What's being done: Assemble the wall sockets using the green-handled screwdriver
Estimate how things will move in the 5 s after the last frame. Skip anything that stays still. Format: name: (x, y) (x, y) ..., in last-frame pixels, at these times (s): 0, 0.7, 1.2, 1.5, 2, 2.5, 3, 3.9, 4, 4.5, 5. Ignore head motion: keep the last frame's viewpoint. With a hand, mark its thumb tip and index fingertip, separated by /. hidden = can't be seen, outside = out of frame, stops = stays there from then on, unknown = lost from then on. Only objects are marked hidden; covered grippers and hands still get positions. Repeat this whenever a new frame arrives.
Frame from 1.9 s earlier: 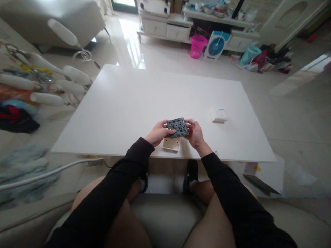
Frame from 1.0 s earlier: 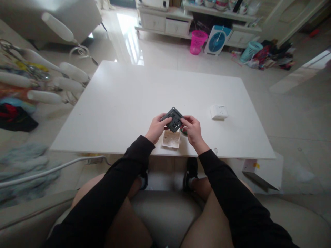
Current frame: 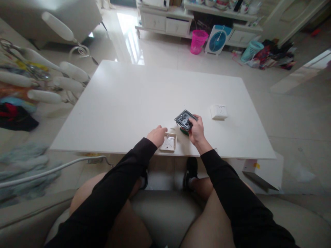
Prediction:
dark gray socket module: (186, 121) (183, 119) (179, 122) (180, 122) (180, 123) (183, 125) (176, 132) (173, 133) (173, 134) (172, 136) (171, 138)
open white socket back box: (168, 142) (170, 141) (171, 139) (171, 139) (172, 138) (172, 136) (170, 139) (171, 142) (171, 142) (172, 143) (171, 147)
green-handled screwdriver: (186, 132) (186, 132) (186, 132) (186, 132) (186, 132) (186, 132) (186, 132) (186, 132) (186, 132) (186, 132) (189, 120)
left hand: (161, 136)/(166, 133) (161, 135)/(163, 133) (159, 134)/(165, 128) (163, 142)/(168, 129) (163, 147)/(169, 132) (165, 144)/(169, 126) (166, 144)/(169, 123) (167, 143)/(168, 131) (167, 144)/(169, 131) (166, 146)/(167, 133) (164, 149)/(166, 135)
right hand: (189, 118)/(193, 116) (181, 123)/(189, 115) (178, 127)/(184, 116) (179, 126)/(185, 116) (181, 121)/(185, 117) (184, 121)/(186, 120) (175, 130)/(178, 126) (174, 136)/(175, 128) (174, 136)/(175, 128) (189, 134)/(186, 130) (189, 119)/(192, 117)

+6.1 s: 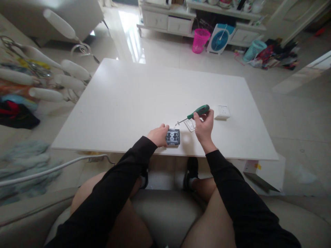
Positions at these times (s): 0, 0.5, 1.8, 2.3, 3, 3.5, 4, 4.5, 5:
small dark screw: (175, 125) (175, 123) (173, 125) (173, 127) hidden hidden hidden hidden (180, 132)
left hand: (167, 147)/(168, 133) (172, 143)/(171, 122) (173, 127)/(174, 129) (173, 129)/(173, 131) (176, 130)/(176, 132) (176, 130)/(176, 131) (177, 131)/(177, 133) (179, 132)/(179, 132) (175, 145)/(177, 129)
right hand: (195, 113)/(201, 113) (204, 110)/(209, 112) (203, 110)/(208, 113) (201, 109)/(206, 112) (197, 109)/(204, 106) (200, 109)/(206, 109) (197, 110)/(207, 108) stops

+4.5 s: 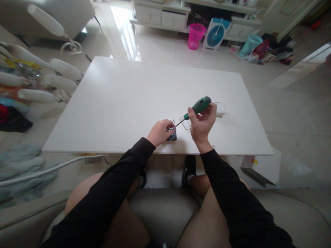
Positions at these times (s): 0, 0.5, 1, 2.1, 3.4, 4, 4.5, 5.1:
green-handled screwdriver: (192, 112) (193, 113) (194, 113) (189, 116) (181, 118) stops
left hand: (174, 130)/(174, 130) (171, 143)/(172, 127) (171, 139)/(173, 129) (169, 140)/(172, 129) (170, 143)/(171, 131) stops
right hand: (189, 108)/(200, 104) (189, 108)/(200, 104) (190, 109)/(201, 106) (183, 115)/(191, 108) (174, 121)/(180, 112) stops

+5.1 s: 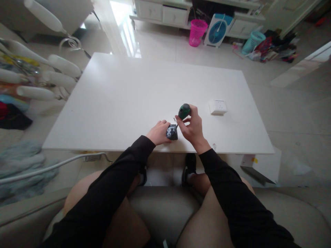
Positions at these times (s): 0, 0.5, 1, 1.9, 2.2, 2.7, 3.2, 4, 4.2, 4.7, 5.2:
green-handled screwdriver: (183, 114) (182, 115) (180, 115) (181, 116) (182, 118) (181, 120) (183, 119) (181, 119) (187, 120) (184, 120) (181, 118)
right hand: (175, 117)/(181, 107) (174, 119)/(180, 108) (172, 120)/(179, 110) (179, 112)/(179, 101) (176, 114)/(182, 109) (183, 110)/(178, 112) (181, 112)/(181, 106) (181, 109)/(181, 110) (179, 109)/(186, 110) stops

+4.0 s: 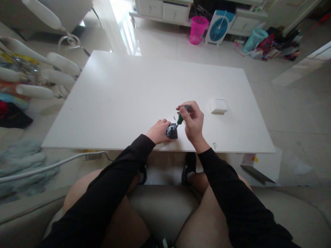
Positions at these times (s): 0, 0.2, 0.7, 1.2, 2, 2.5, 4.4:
green-handled screwdriver: (181, 117) (187, 119) (183, 119) (181, 117) (188, 118) (181, 119) (181, 118)
right hand: (181, 107)/(180, 108) (179, 108)/(186, 108) (177, 109)/(183, 110) (177, 108)/(181, 110) (179, 108)/(189, 110) (175, 110)/(183, 114) (170, 112)/(184, 115)

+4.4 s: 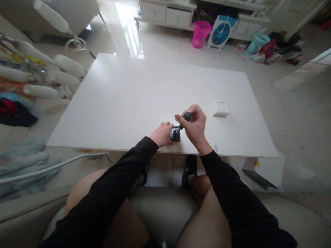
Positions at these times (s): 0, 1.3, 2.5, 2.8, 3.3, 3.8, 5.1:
green-handled screwdriver: (184, 121) (187, 123) (189, 120) (189, 117) (198, 109) (191, 112) (194, 112)
small dark screw: (176, 121) (176, 121) (176, 121) (176, 121) (176, 121) (176, 121) (168, 121)
left hand: (172, 144)/(176, 128) (173, 143)/(174, 131) (173, 143)/(174, 131) (171, 144)/(174, 130) (169, 143)/(171, 130) (169, 139)/(171, 128) (167, 122)/(170, 119)
right hand: (174, 115)/(186, 118) (184, 113)/(186, 120) (189, 111)/(188, 110) (184, 113)/(187, 111) (198, 104)/(203, 104) (189, 109)/(194, 107) (203, 104)/(202, 106)

